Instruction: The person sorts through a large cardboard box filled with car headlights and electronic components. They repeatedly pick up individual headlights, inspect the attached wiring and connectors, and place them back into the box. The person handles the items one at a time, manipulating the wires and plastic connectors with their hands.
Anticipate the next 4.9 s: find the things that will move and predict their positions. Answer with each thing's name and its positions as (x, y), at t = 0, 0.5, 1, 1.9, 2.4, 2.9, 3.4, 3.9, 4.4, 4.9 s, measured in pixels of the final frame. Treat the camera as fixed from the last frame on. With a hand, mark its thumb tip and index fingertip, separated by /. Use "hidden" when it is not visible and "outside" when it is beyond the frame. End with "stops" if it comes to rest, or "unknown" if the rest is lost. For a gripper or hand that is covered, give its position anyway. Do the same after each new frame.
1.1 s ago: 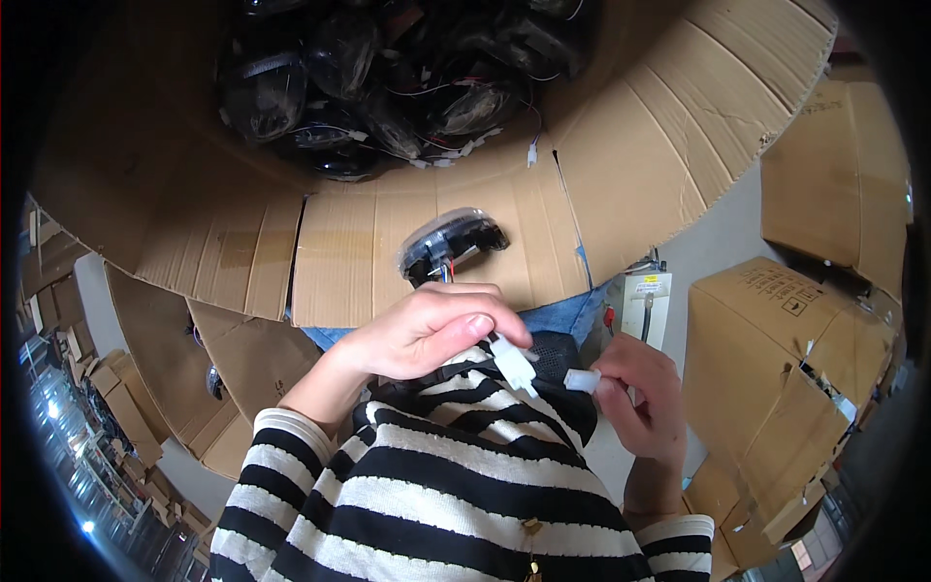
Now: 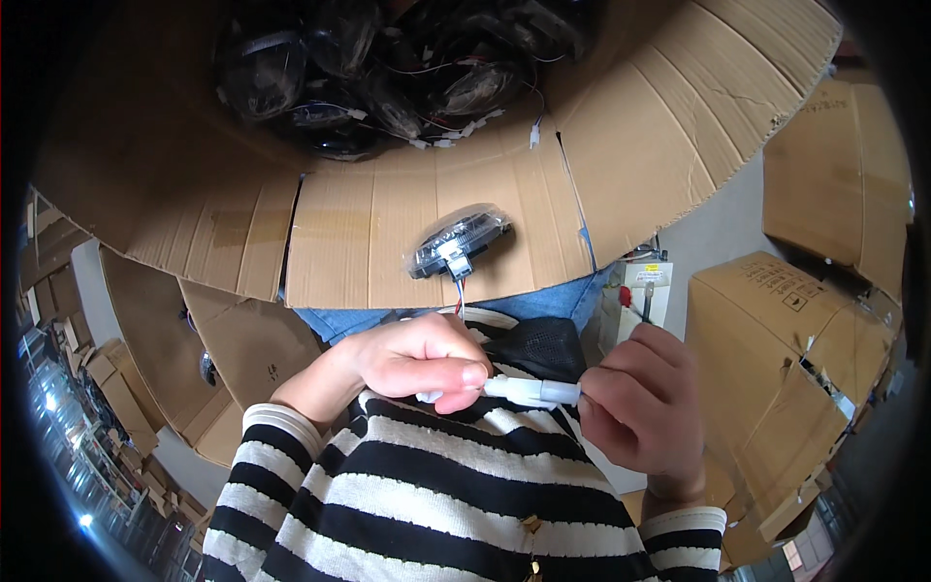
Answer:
black headlight with clear lens and wires: (458, 243) (455, 248) (455, 246) (175, 367) hidden hidden hidden hidden hidden hidden
small white plastic test connector: (560, 393) (560, 422) (554, 426) (557, 382) (545, 359) (565, 338) (555, 324) (549, 328) (552, 353) (522, 404)
black headlight with clear lens and wires: (480, 87) (480, 87) (480, 87) (480, 87) (480, 87) (502, 79) (459, 182) (464, 175) (483, 153) (408, 148)
left hand: (480, 373)/(436, 402) (492, 367)/(449, 404) (498, 378)/(448, 405) (86, 454)/(89, 454) (189, 258)/(189, 244) (491, 102)/(481, 75) (466, 259)/(462, 249) (466, 165)/(475, 147) (446, 163)/(446, 153) (412, 122)/(406, 129)
right hand: (577, 405)/(591, 399) (582, 421)/(596, 420) (582, 418)/(599, 414) (579, 382)/(581, 381) (569, 361)/(572, 361) (587, 343)/(587, 338) (576, 329)/(580, 324) (571, 335)/(574, 330) (573, 357)/(576, 354) (547, 403)/(550, 402)

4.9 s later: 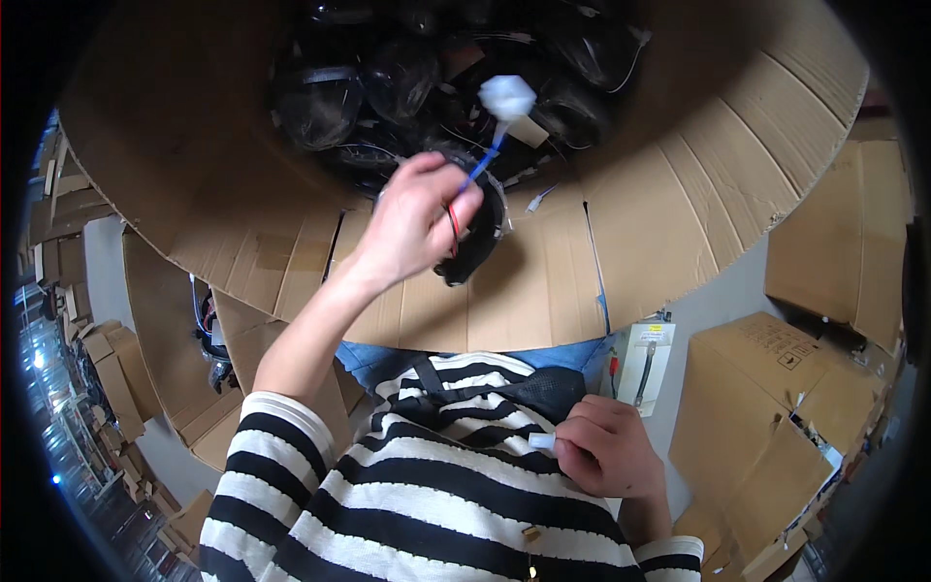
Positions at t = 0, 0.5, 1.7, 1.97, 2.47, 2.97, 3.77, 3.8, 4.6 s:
small white plastic test connector: (541, 441) (524, 433) (520, 366) (567, 391) (569, 428) (549, 442) (577, 419) (567, 420) (567, 397)
black headlight with clear lens and wires: (474, 223) (424, 193) (457, 284) (454, 281) (436, 279) (464, 293) (229, 380) (206, 381) hidden
left hand: (476, 198)/(468, 201) (461, 222)/(465, 211) (484, 355)/(504, 335) (458, 350)/(473, 323) (442, 363)/(450, 361) (439, 383)/(429, 393) (95, 427)/(106, 423) (90, 435)/(97, 426) (457, 178)/(457, 168)
right hand: (562, 442)/(566, 440) (547, 433)/(550, 431) (534, 377)/(530, 379) (574, 400)/(571, 402) (583, 427)/(585, 422) (562, 440)/(572, 433) (594, 420)/(592, 416) (587, 419)/(585, 415) (579, 400)/(582, 396)

